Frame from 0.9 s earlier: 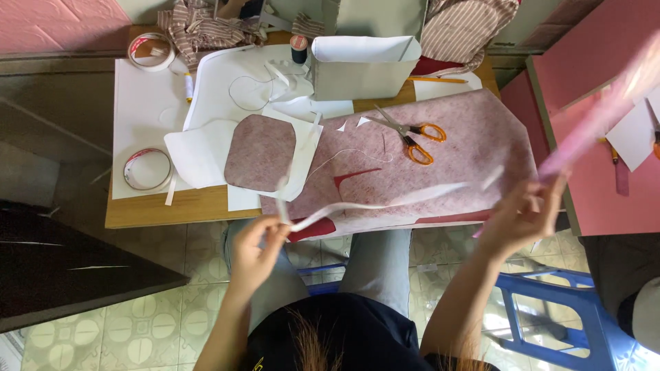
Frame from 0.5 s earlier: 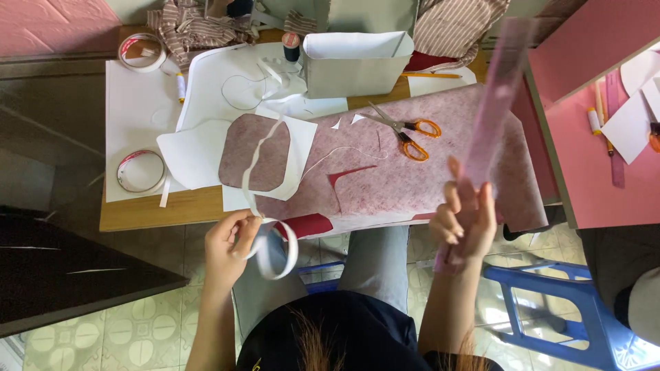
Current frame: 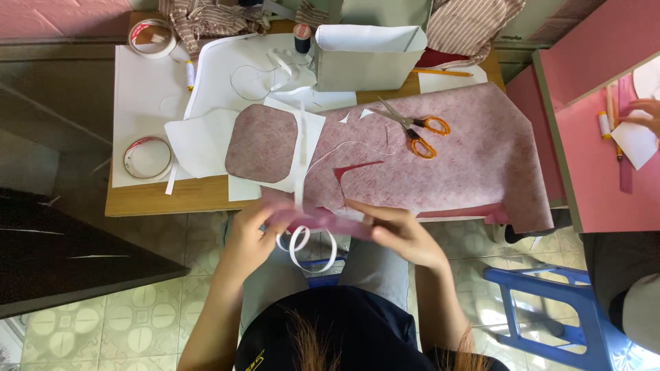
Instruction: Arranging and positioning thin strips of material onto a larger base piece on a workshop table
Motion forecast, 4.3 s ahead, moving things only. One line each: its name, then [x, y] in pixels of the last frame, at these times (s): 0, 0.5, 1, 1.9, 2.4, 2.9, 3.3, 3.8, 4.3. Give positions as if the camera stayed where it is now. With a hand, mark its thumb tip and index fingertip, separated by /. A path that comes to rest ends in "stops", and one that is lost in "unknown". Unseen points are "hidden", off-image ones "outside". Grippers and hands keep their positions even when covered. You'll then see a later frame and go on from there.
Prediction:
translucent pink ruler: [322, 223] [294, 225] [309, 191] [560, 117] [417, 125] [386, 146] stops
curled white paper strip: [305, 233] [324, 252] [327, 252] [283, 269] [252, 213] [241, 166] [216, 142] [292, 173] [403, 100]
left hand: [291, 216]/[295, 212] [314, 230]/[315, 223] [319, 237]/[325, 233] [281, 268]/[286, 260] [255, 193]/[248, 190] [231, 138]/[231, 146] [242, 136]/[246, 134] [310, 157]/[308, 161] [310, 163]/[301, 142]
right hand: [375, 233]/[352, 202] [336, 239]/[314, 210] [341, 225]/[338, 193] [538, 140]/[564, 119] [418, 163]/[431, 134] [382, 150]/[381, 145] [346, 167]/[350, 176] [307, 164]/[309, 159] [390, 99]/[391, 102]

